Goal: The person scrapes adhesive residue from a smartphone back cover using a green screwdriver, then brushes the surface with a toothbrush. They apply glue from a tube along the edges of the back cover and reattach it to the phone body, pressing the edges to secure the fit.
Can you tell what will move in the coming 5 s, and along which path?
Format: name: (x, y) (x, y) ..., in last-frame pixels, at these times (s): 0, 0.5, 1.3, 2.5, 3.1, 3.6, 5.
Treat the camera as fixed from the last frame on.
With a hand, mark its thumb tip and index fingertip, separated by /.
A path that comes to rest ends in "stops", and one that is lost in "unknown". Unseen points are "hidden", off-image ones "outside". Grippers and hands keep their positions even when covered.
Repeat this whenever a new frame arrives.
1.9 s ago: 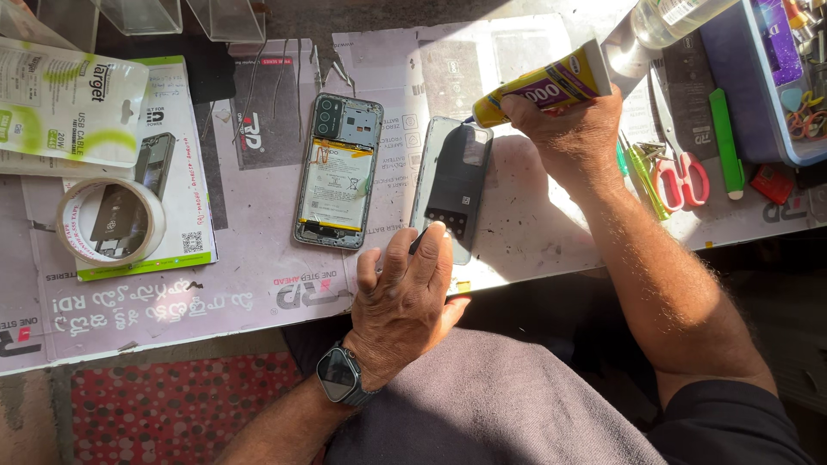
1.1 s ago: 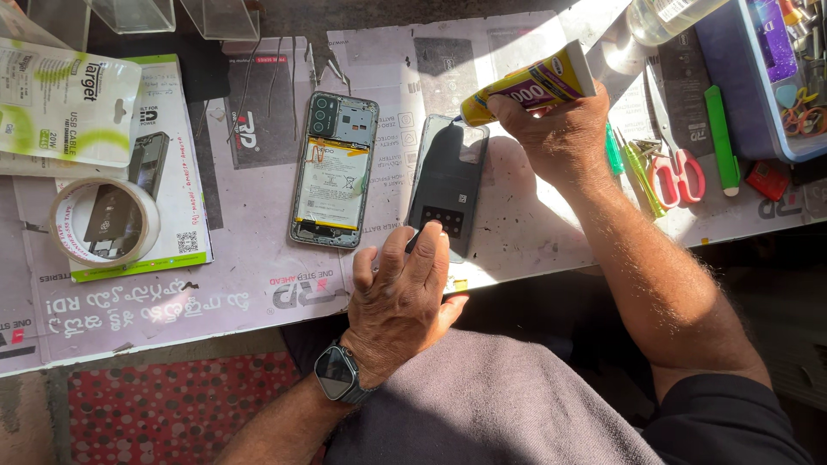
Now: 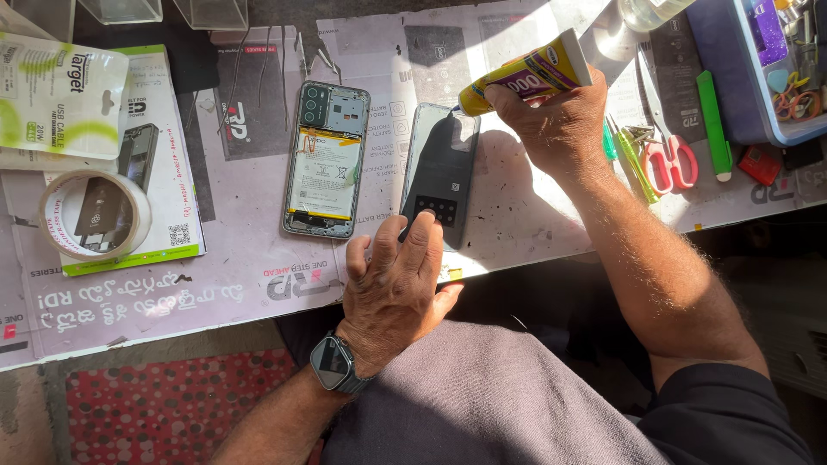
yellow T7000 glue tube: (527, 76) (555, 87) (552, 99) (550, 121) (541, 151) (538, 167) (523, 216)
left hand: (456, 290)/(432, 223) (457, 288)/(435, 224) (458, 289)/(434, 226) (456, 292)/(433, 229) (455, 286)/(432, 232) stops
right hand: (490, 94)/(504, 79) (523, 103)/(540, 94) (518, 116)/(530, 102) (515, 137)/(527, 124) (505, 171)/(523, 145) (502, 185)/(517, 159) (488, 241)/(499, 215)

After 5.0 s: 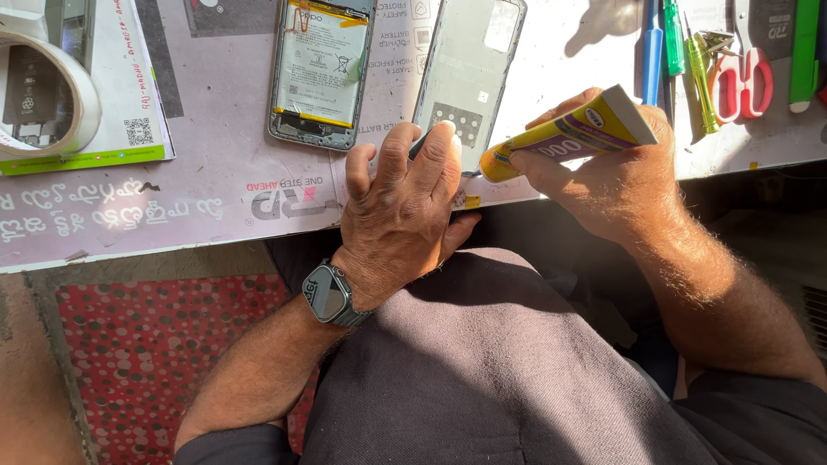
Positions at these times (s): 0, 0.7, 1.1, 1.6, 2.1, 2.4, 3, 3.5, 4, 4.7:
yellow T7000 glue tube: (569, 136) (574, 120) (568, 124) (548, 133) (536, 128) (528, 126) (551, 129) (554, 140) (497, 118) (491, 103)
left hand: (471, 219)/(446, 153) (472, 220)/(447, 150) (479, 233)/(457, 149) (445, 222)/(411, 161) (439, 214)/(410, 162) (440, 212)/(409, 163) (441, 212)/(410, 164) (444, 214)/(410, 166) (443, 212)/(411, 169) (442, 217)/(409, 174)
right hand: (519, 163)/(539, 132) (523, 147)/(543, 113) (520, 153)/(538, 120) (498, 162)/(515, 128) (488, 156)/(499, 124) (482, 157)/(493, 122) (500, 158)/(514, 123) (503, 163)/(515, 134) (453, 148)/(462, 117) (448, 137)/(461, 105)

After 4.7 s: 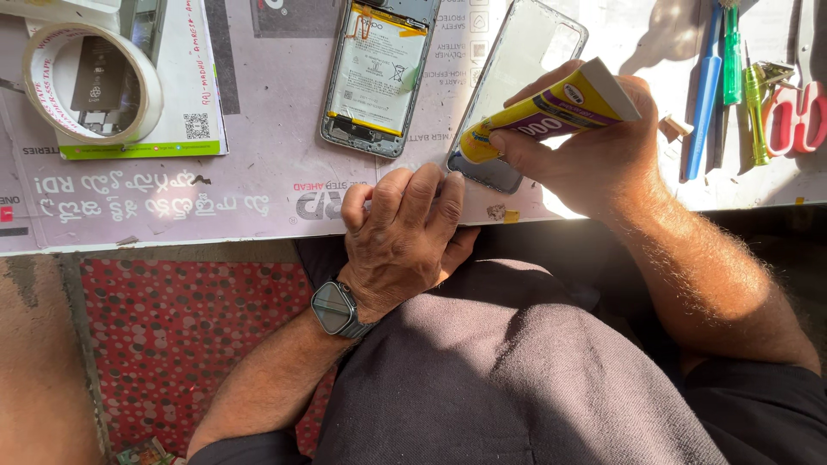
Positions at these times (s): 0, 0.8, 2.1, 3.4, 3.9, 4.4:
yellow T7000 glue tube: (548, 111) (557, 100) outside (801, 155) (794, 157) (790, 161)
phone back cover: (517, 80) (513, 84) (720, 85) stops
small white glue cap: (672, 128) (672, 128) hidden (757, 170) (748, 169) (740, 173)
left hand: (481, 221)/(453, 176) (475, 221)/(451, 177) (765, 133)/(770, 124) (822, 188)/(782, 169) (814, 183)/(776, 163) (800, 186)/(764, 173)
right hand: (498, 142)/(516, 111) (508, 129)/(529, 93) outside (811, 168)/(763, 124) (804, 169)/(754, 128) (798, 175)/(749, 131)

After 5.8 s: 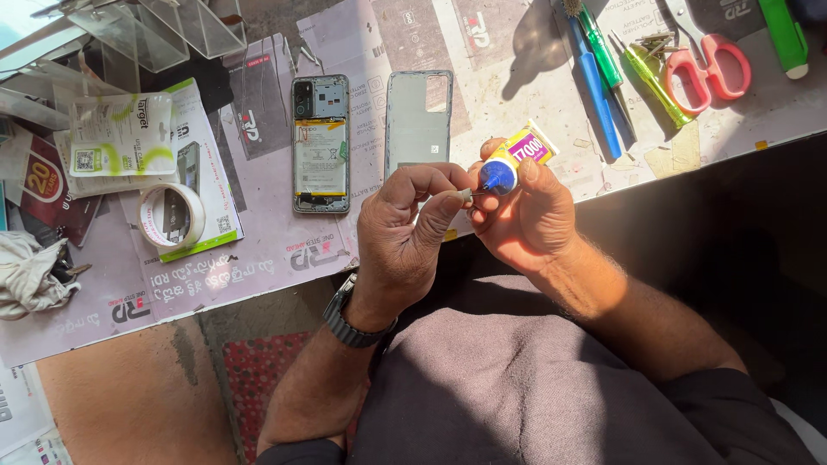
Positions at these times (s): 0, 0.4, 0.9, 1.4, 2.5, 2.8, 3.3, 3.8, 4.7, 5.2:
yellow T7000 glue tube: (517, 156) (511, 160) (513, 163) (535, 157) (545, 175) (544, 170) (534, 149) (716, 5) stops
phone back cover: (417, 125) (417, 125) (417, 125) (417, 125) (417, 125) (417, 125) (417, 125) (417, 125) (386, 195) (393, 194)
small white glue cap: (464, 195) (458, 196) (458, 197) (448, 196) (447, 200) (452, 192) (572, 145) (746, 79) stops
left hand: (457, 198)/(456, 192) (448, 199)/(451, 194) (451, 199)/(453, 194) (451, 200)/(441, 198) (443, 190)/(443, 196) (445, 196)/(437, 200) (472, 202)/(461, 193) (381, 229)/(344, 179) (415, 276)/(351, 199) (408, 284)/(378, 213)
right hand: (528, 164)/(489, 152) (519, 170)/(485, 159) (520, 171)/(486, 163) (521, 176)/(501, 150) (483, 209)/(504, 162) (484, 201)/(509, 155) (492, 185)/(496, 149) (718, 3)/outside (430, 115)/(386, 81) (508, 136)/(501, 93)

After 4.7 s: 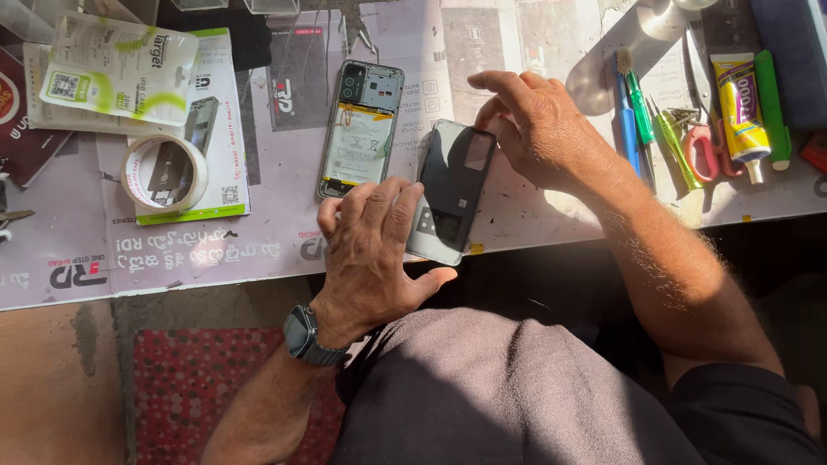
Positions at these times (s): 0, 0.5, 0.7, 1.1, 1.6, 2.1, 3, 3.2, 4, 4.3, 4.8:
phone back cover: (450, 191) (452, 194) (459, 190) (468, 190) (458, 190) (478, 203) (464, 60) (450, 61) (563, 69) (604, 66) (484, 108)
smartphone body: (359, 133) (359, 133) (359, 133) (359, 133) (359, 133) (359, 133) (370, 119) (368, 116) (386, 99) (465, 108) (434, 83)
left hand: (455, 279)/(416, 188) (435, 285)/(435, 207) (424, 253)/(447, 202) (442, 249)/(445, 228) (451, 235)/(434, 232) (445, 254)/(441, 249) (383, 144)/(316, 96) (385, 142)/(320, 104) (354, 114)/(375, 68) (429, 104)/(469, 66) (354, 51)/(454, 40)
right hand: (503, 126)/(477, 82) (582, 165)/(595, 125) (550, 207)/(561, 166) (541, 250)/(542, 212) (510, 247)/(460, 229) (486, 241)/(440, 197) (467, 91)/(444, 73) (458, 93)/(436, 71) (605, 115)/(519, 91) (594, 123)/(530, 114) (475, 180)/(502, 102)

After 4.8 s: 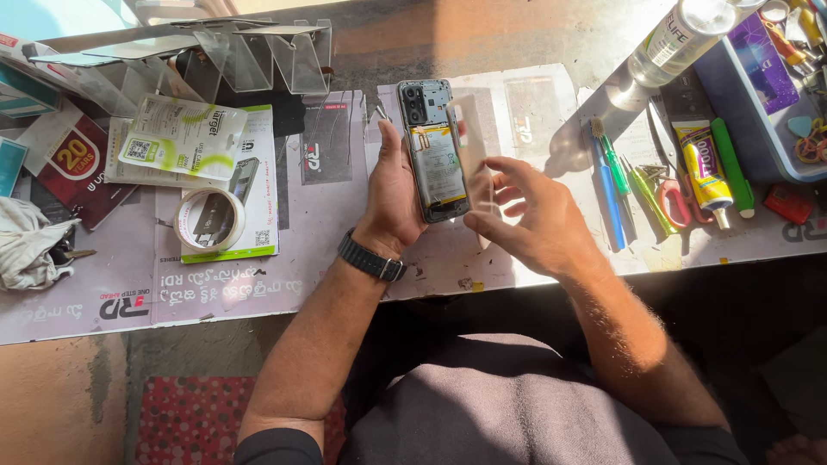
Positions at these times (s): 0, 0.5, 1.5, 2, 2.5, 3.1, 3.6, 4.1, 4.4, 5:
phone back cover: (476, 168) (443, 146) (440, 137) (450, 152) (447, 160) (448, 179) (455, 181) (459, 183) (459, 187) (469, 167)
smartphone body: (435, 151) (427, 154) (439, 142) (449, 155) (445, 162) (451, 182) (456, 187) (460, 189) (460, 192) (470, 170)
left hand: (376, 123)/(451, 120) (376, 129)/(457, 119) (432, 141)/(451, 114) (435, 150)/(461, 111) (406, 118)/(418, 103) (427, 141)/(436, 130) (448, 134)/(443, 123) (444, 134)/(447, 134) (436, 132)/(443, 142) (458, 155)/(452, 123)
right hand: (470, 222)/(490, 164) (435, 205)/(470, 141) (435, 206)/(459, 143) (486, 170)/(477, 160) (481, 171)/(478, 165) (476, 133)/(471, 121) (483, 131)/(477, 130) (484, 130)/(481, 129) (484, 131)/(484, 131) (508, 104)/(492, 115)

